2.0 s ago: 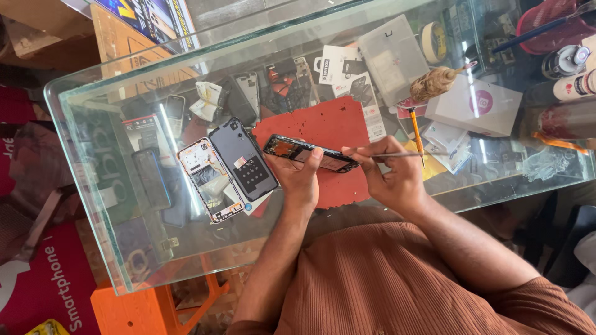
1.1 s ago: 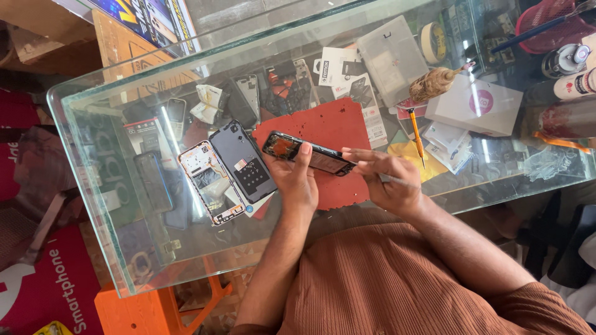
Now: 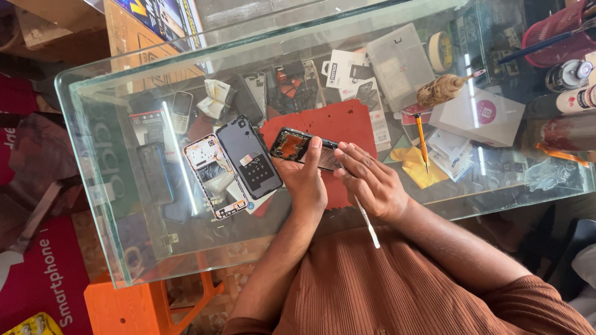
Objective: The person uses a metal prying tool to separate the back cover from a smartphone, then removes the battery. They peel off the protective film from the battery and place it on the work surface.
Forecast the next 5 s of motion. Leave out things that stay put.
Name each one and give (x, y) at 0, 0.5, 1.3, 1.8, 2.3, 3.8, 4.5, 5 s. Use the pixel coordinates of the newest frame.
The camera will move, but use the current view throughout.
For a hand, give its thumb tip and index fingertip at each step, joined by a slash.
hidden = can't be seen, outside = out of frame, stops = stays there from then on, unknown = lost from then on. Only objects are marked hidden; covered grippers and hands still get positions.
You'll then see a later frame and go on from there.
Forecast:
thin metal prying tool: (362, 210) (387, 198) (383, 206) (391, 150) (379, 184) (397, 143) (397, 153) (378, 165)
left hand: (316, 141)/(292, 136) (318, 144)/(289, 133) (319, 153)/(288, 137) (321, 155)/(299, 143) (304, 152)/(287, 138) (329, 158)/(298, 143) (328, 159)/(301, 147) (322, 156)/(294, 140)
right hand: (347, 169)/(348, 170) (350, 163)/(358, 167) (350, 173)/(355, 175) (359, 157)/(363, 156) (347, 170)/(363, 170) (352, 154)/(358, 152) (353, 162)/(360, 157) (348, 164)/(357, 162)

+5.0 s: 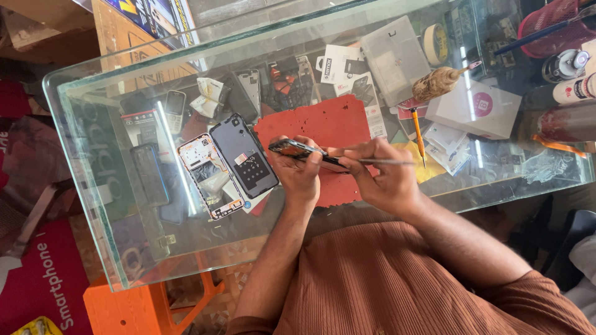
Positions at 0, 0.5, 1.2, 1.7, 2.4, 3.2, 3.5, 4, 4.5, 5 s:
thin metal prying tool: (374, 161) (384, 192) (387, 153) (390, 156) (380, 190) (379, 187) (373, 194) (391, 177) (391, 171) (387, 199)
left hand: (318, 153)/(290, 137) (312, 147)/(290, 138) (315, 151)/(293, 141) (319, 154)/(292, 139) (313, 154)/(286, 137) (313, 159)/(287, 134) (324, 162)/(277, 132) (325, 165)/(286, 144) stops
right hand: (344, 161)/(353, 158) (342, 169)/(357, 169) (347, 154)/(354, 153) (349, 160)/(355, 159) (348, 171)/(357, 171) (346, 176)/(356, 173) (346, 178)/(352, 178) (347, 174)/(355, 170) (346, 172)/(353, 170) (352, 179)/(358, 178)

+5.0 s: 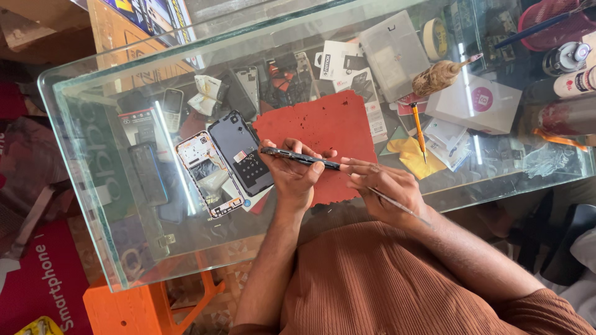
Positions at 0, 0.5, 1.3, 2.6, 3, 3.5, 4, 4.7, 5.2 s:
thin metal prying tool: (388, 199) (387, 174) (388, 173) (392, 188) (390, 189) (384, 202) (386, 197) (384, 192) (385, 191)
left hand: (321, 163)/(282, 143) (322, 164)/(283, 142) (320, 166)/(284, 143) (319, 172)/(282, 147) (317, 173)/(281, 146) stops

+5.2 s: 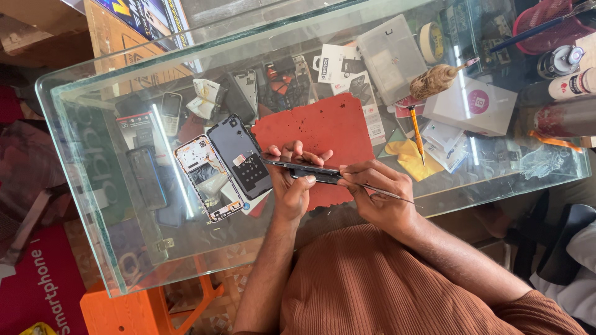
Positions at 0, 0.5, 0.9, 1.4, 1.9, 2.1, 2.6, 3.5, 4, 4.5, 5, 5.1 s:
thin metal prying tool: (382, 193) (380, 190) (388, 209) (369, 231) (371, 224) (374, 223) (375, 220) (375, 215) (366, 202) (370, 199) (365, 198) (365, 199)
left hand: (312, 178)/(283, 151) (313, 176)/(283, 149) (330, 166)/(288, 133) (324, 182)/(302, 146) (326, 177)/(297, 147) (326, 177)/(299, 148) (324, 176)/(299, 149) (321, 177)/(300, 149) (320, 174)/(299, 147) stops
right hand: (343, 180)/(347, 178) (342, 179)/(347, 176) (348, 183)/(351, 184) (341, 195)/(340, 191) (343, 194)/(338, 188) (347, 192)/(339, 185) (345, 189)/(336, 184) (338, 187)/(337, 182) stops

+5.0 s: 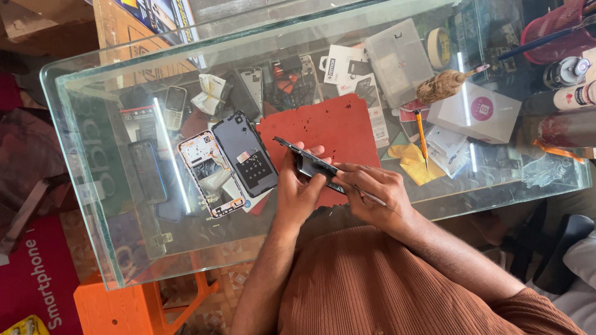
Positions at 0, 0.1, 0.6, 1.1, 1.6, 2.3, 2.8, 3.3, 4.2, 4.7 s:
opened smartphone body with battery: (313, 164) (313, 165) (313, 165) (313, 167) (325, 157) (329, 161) (335, 158) (336, 160) (336, 162) (339, 156)
thin metal prying tool: (369, 196) (369, 197) (374, 199) (394, 231) (391, 153) (380, 136) stops
left hand: (321, 171)/(304, 144) (321, 171)/(304, 145) (320, 174)/(303, 145) (313, 171)/(299, 143) (327, 167)/(322, 151) (337, 173)/(334, 174) (343, 179)/(334, 187) (344, 178)/(336, 185) (340, 179)/(334, 192) (350, 176)/(343, 166)
right hand: (341, 180)/(341, 177) (339, 182)/(340, 177) (339, 180)/(340, 177) (351, 196)/(352, 194) (402, 154)/(383, 134) (353, 194)/(343, 160) (353, 196)/(344, 159) (352, 194)/(343, 160) (354, 193)/(340, 168) (355, 193)/(347, 163)

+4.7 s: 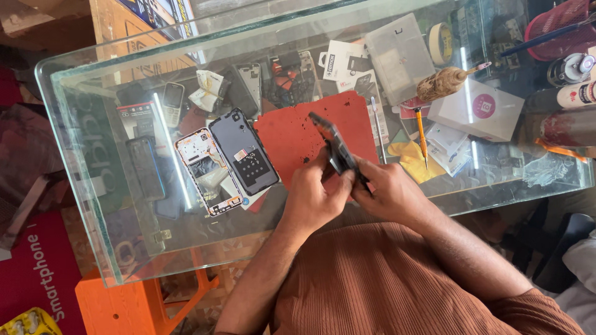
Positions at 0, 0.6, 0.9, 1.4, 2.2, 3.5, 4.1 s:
opened smartphone body with battery: (339, 152) (334, 146) (328, 142) (330, 144) (330, 151) (329, 156) (325, 159)
brown-wrapped squeeze bottle with nozzle: (441, 84) (441, 84) (441, 84) (441, 84) (442, 82) (377, 194) (362, 189)
left hand: (350, 172)/(343, 162) (326, 161)/(327, 148) (317, 157)/(322, 148) (319, 155)/(329, 150) (329, 156)/(291, 111) (342, 177)/(291, 133) (338, 182)/(290, 138)
right hand: (355, 189)/(347, 159) (366, 172)/(367, 130) (359, 168)/(364, 155) (355, 162)/(360, 151) (429, 90)/(460, 62) (371, 207)/(377, 172) (359, 210)/(364, 171)

